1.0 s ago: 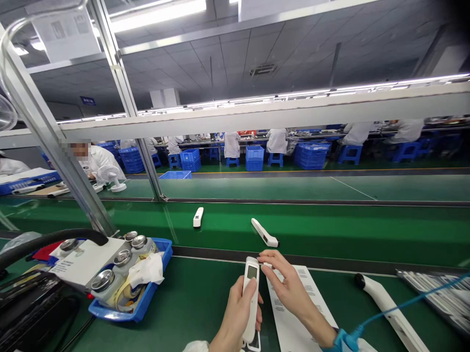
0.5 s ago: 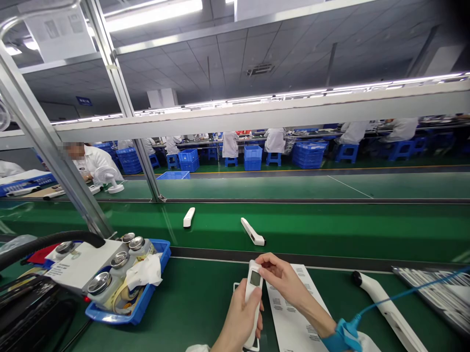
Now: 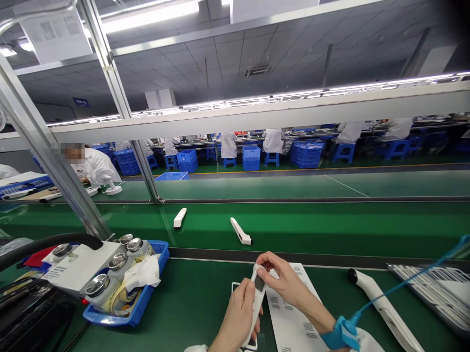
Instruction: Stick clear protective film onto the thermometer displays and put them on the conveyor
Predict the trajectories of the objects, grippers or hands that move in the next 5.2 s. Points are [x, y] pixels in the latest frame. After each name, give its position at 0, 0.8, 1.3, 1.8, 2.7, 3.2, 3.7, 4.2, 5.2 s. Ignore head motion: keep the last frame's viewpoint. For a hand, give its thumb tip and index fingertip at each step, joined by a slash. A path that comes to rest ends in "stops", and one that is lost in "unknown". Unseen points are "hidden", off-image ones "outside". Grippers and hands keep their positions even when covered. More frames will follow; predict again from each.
white infrared thermometer: [254, 303] [226, 223] [196, 262] [211, 302] [273, 299] [275, 333] [267, 332] [266, 334] [265, 349]
white infrared thermometer: [241, 231] [241, 231] [206, 262] [197, 278] [183, 304] stops
left hand: [256, 277]/[259, 299] [217, 228]/[225, 225] [196, 260]/[192, 260] [214, 300]/[204, 288] [279, 296]/[272, 287] [284, 316]/[269, 296] [275, 307]/[266, 297] [270, 304]/[266, 299] [263, 297]/[266, 312]
right hand: [258, 267]/[257, 268] [297, 294]/[291, 297] [296, 298]/[293, 302] [298, 301]/[295, 305] [293, 292]/[295, 303] [268, 292]/[272, 299] [260, 280]/[262, 290] [260, 280]/[262, 289] [261, 286]/[256, 287]

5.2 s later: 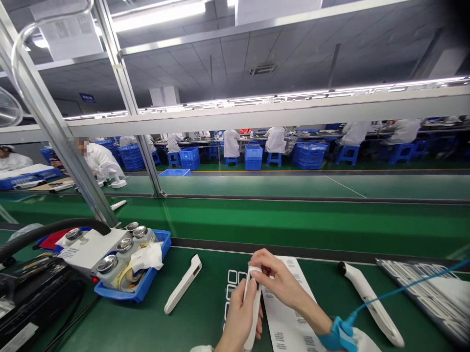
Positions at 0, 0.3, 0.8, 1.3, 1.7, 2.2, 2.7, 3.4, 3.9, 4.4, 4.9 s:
white infrared thermometer: [252, 305] [225, 304] [273, 218] [210, 219] stops
white infrared thermometer: [184, 284] [184, 284] [189, 274] [213, 263] [212, 259] [212, 258] [212, 257] [215, 258] [216, 255] [243, 291] [243, 295]
clear sheet of white-framed display covers: [234, 305] [234, 305] [234, 305] [234, 305] [233, 295] [232, 298] [233, 300] [235, 306] [228, 313] stops
left hand: [255, 279]/[259, 293] [240, 272]/[246, 291] [192, 277]/[194, 269] [226, 261]/[220, 259] [227, 255]/[219, 253] [226, 256]/[218, 252] [226, 257]/[219, 252] [229, 257]/[222, 253] [226, 247]/[223, 255] [234, 267]/[252, 286] [238, 268]/[249, 284]
right hand: [254, 269]/[250, 271] [260, 289]/[254, 279] [277, 225]/[278, 220] [245, 247]/[245, 250] [247, 253]/[248, 253] [241, 262]/[242, 262] [241, 265]/[244, 271] [246, 263]/[244, 271] [252, 255]/[253, 264] [251, 256]/[254, 268] [250, 258]/[249, 269]

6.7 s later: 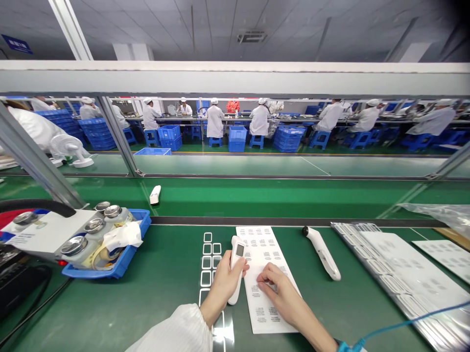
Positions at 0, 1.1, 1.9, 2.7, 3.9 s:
white infrared thermometer: [236, 269] [243, 279] [249, 275] [250, 277] [253, 188]
small clear display cover: [239, 250] [241, 249] [244, 257] [244, 257] [258, 196]
left hand: [246, 255]/[243, 258] [246, 276]/[247, 255] [255, 278]/[251, 270] [248, 261]/[249, 268] [201, 230]/[203, 225]
right hand: [261, 280]/[260, 286] [252, 261]/[257, 270] [248, 249]/[249, 259] [248, 250]/[248, 261] [257, 203]/[259, 201]

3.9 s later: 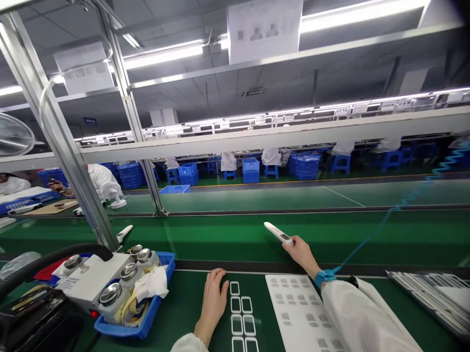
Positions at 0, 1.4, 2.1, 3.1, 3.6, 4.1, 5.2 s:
white infrared thermometer: [279, 234] [173, 252] stops
white infrared thermometer: [371, 292] [371, 292] [371, 292] [371, 292] [371, 292] [371, 292] [274, 330]
clear sheet of white-framed display covers: [243, 319] [245, 309] [240, 324] [241, 331] [245, 332] [252, 331] outside
small clear display cover: hidden hidden hidden [244, 256] [238, 263] [256, 256] hidden
left hand: [227, 279]/[228, 273] [231, 281]/[237, 289] [231, 282]/[238, 288] [233, 281]/[235, 281] [240, 287]/[234, 304] [242, 286]/[241, 302] [269, 306]/[275, 313]
right hand: [285, 245]/[286, 242] [246, 275]/[246, 279] [243, 273]/[246, 280] [249, 281]/[248, 261] [247, 298]/[240, 268] [268, 296]/[259, 260] [290, 341]/[279, 310]

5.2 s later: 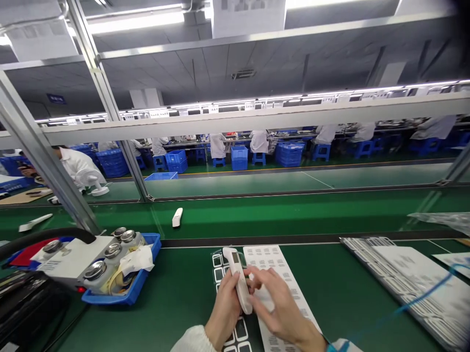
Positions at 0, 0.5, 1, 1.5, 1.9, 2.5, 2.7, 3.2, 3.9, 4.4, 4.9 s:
white infrared thermometer: [239, 280] [251, 298] [255, 303] [245, 300] [243, 299] [251, 306] [251, 307] [252, 305] [250, 302] [255, 305] [256, 306]
small clear display cover: hidden [258, 275] [257, 280] [248, 275] [247, 276] [255, 285] [255, 284] [255, 285] [250, 277] [255, 282] [256, 283]
left hand: [240, 266]/[246, 272] [243, 274]/[259, 290] [249, 277]/[265, 302] [241, 272]/[257, 298] [255, 280]/[254, 293] [259, 291]/[259, 299] [259, 291]/[259, 299] [265, 301]/[260, 296] [263, 305]/[257, 283] [268, 302]/[262, 291] [266, 295]/[262, 289]
right hand: [254, 289]/[247, 268] [266, 265]/[269, 279] [263, 270]/[264, 282] [264, 284]/[251, 269] [276, 276]/[273, 280] [279, 330]/[276, 337] [278, 327]/[278, 336] [275, 327]/[277, 339] [256, 275]/[259, 286] [258, 274]/[262, 285] [260, 273]/[262, 283]

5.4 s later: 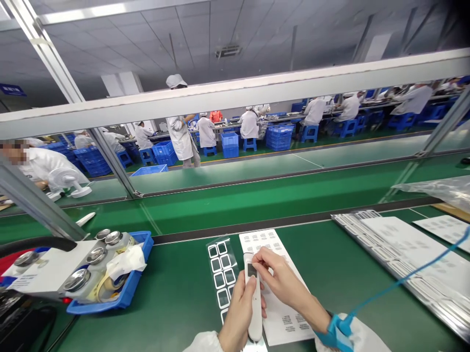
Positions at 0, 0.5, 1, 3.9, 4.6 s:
white infrared thermometer: [253, 295] [252, 290] [251, 206] [207, 214] hidden
left hand: [255, 273]/[257, 277] [255, 273]/[253, 272] [196, 246]/[198, 245] [209, 249]/[211, 242] unknown
right hand: [255, 259]/[258, 269] [254, 266]/[249, 266] [260, 214]/[261, 212] unknown

